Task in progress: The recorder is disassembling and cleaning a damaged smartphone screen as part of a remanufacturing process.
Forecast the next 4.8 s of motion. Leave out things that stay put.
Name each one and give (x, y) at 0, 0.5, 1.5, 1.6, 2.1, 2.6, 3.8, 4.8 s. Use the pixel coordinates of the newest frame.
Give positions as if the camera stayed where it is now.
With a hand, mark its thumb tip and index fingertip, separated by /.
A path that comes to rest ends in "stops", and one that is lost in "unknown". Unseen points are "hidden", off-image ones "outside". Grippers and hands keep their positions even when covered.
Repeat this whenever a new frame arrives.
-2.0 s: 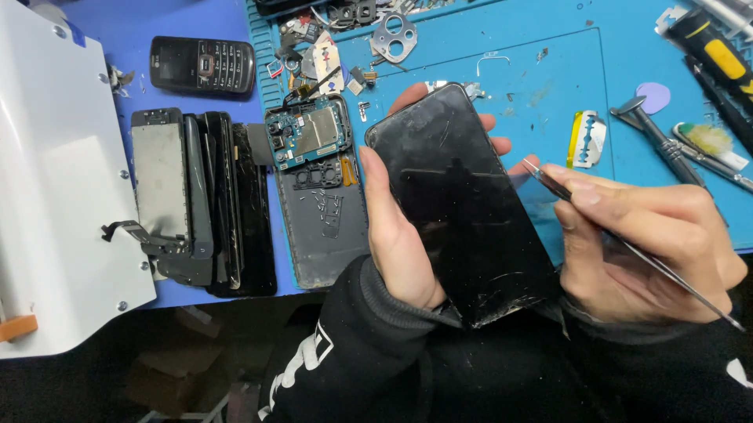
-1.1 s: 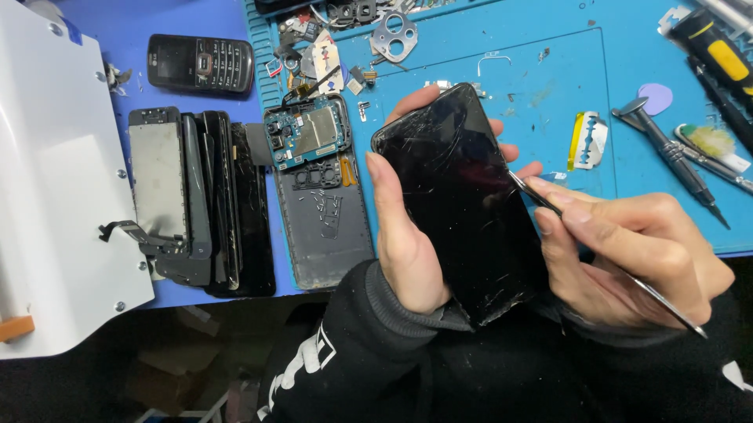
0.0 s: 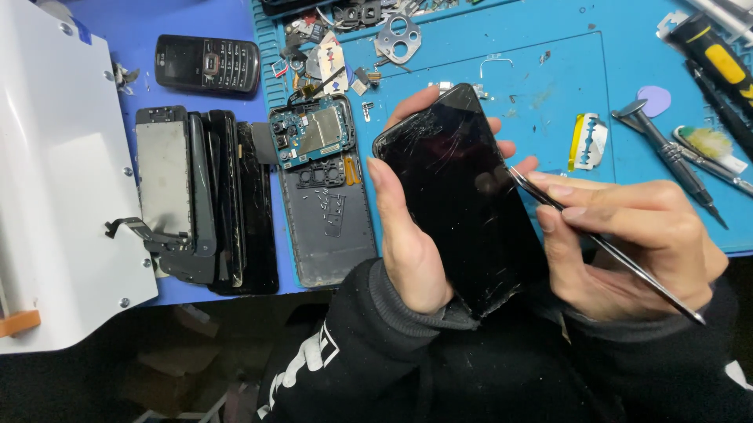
left hand: (360, 161)/(433, 108) (366, 162)/(441, 112) (362, 159)/(434, 112) (366, 161)/(435, 110) (368, 167)/(438, 119) (375, 169)/(442, 113) (362, 168)/(433, 123) (385, 175)/(448, 126)
right hand: (537, 200)/(590, 198) (538, 198)/(589, 203) (555, 207)/(587, 205) (545, 202)/(591, 202) (541, 201)/(585, 204) (532, 206)/(571, 204) (544, 205)/(588, 207) (531, 200)/(575, 205)

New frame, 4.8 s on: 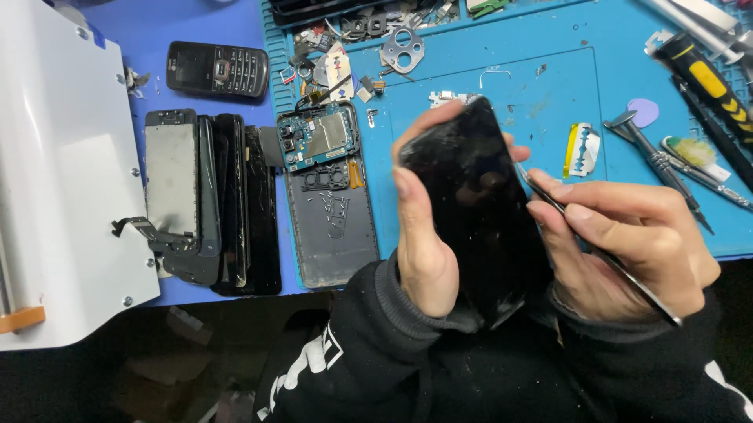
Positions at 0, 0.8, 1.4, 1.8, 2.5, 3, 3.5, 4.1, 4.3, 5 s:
black metal tweezers: (600, 249) (609, 244) (606, 246) (601, 251) (601, 257) (637, 254) (618, 256) (625, 254) (655, 252) (631, 251)
left hand: (396, 175)/(457, 129) (373, 175)/(438, 126) (384, 173)/(449, 121) (391, 153)/(460, 112) (394, 149)/(469, 112) (380, 150)/(453, 113) (389, 152)/(463, 120) (401, 150)/(473, 111) stops
right hand: (538, 202)/(582, 207) (531, 200)/(585, 200) (525, 203)/(557, 194) (544, 210)/(549, 185) (541, 215)/(548, 190) (546, 208)/(576, 186) (536, 204)/(555, 190) (542, 210)/(562, 189) (563, 192)/(599, 182) (539, 202)/(567, 185)

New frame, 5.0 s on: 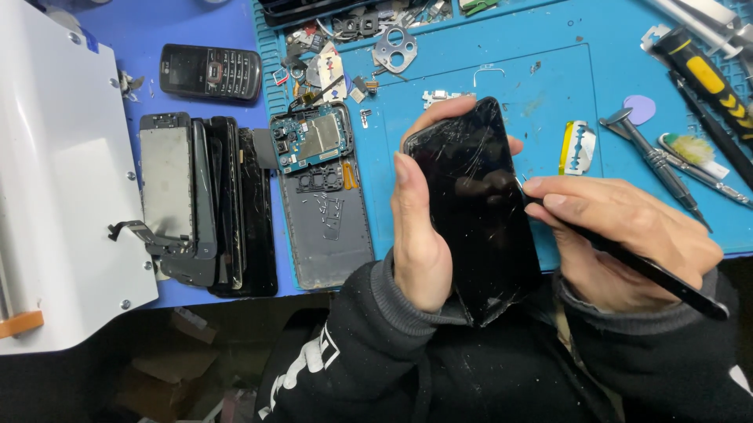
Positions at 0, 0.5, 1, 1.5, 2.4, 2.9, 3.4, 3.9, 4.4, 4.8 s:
cracked black smartphone: (473, 209) (497, 226) (480, 222) (454, 211) (452, 200) (446, 197) (479, 218) (458, 201) (454, 186) (463, 188)
black metal tweezers: (620, 251) (658, 259) outside (706, 104) stops
thin metal prying blade: (654, 38) (654, 38) (654, 38) (654, 38) (654, 38) (654, 38) (654, 38) (637, 55) (591, 175) (597, 201)
left hand: (390, 157)/(463, 117) (420, 148)/(456, 116) (443, 155)/(380, 105) (412, 153)/(389, 121) (358, 156)/(417, 87) (353, 152)/(418, 81) (393, 158)/(452, 95) (372, 148)/(430, 87) (346, 138)/(419, 86) (361, 149)/(433, 99)
right hand: (530, 203)/(557, 186) (567, 186)/(602, 182) outside (742, 169)/outside (640, 190)/(628, 167) (678, 61)/(698, 55) (656, 33)/(687, 14) (640, 58)/(665, 53) (604, 172)/(616, 148) (603, 198)/(604, 175)

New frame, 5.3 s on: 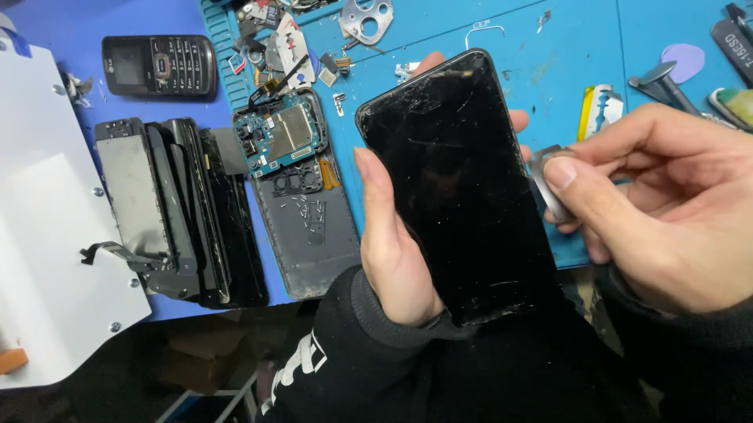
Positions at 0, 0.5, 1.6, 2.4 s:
right hand: (561, 166)/(567, 167) (558, 165)/(560, 165) (547, 168)/(550, 159) (548, 167)/(551, 155)

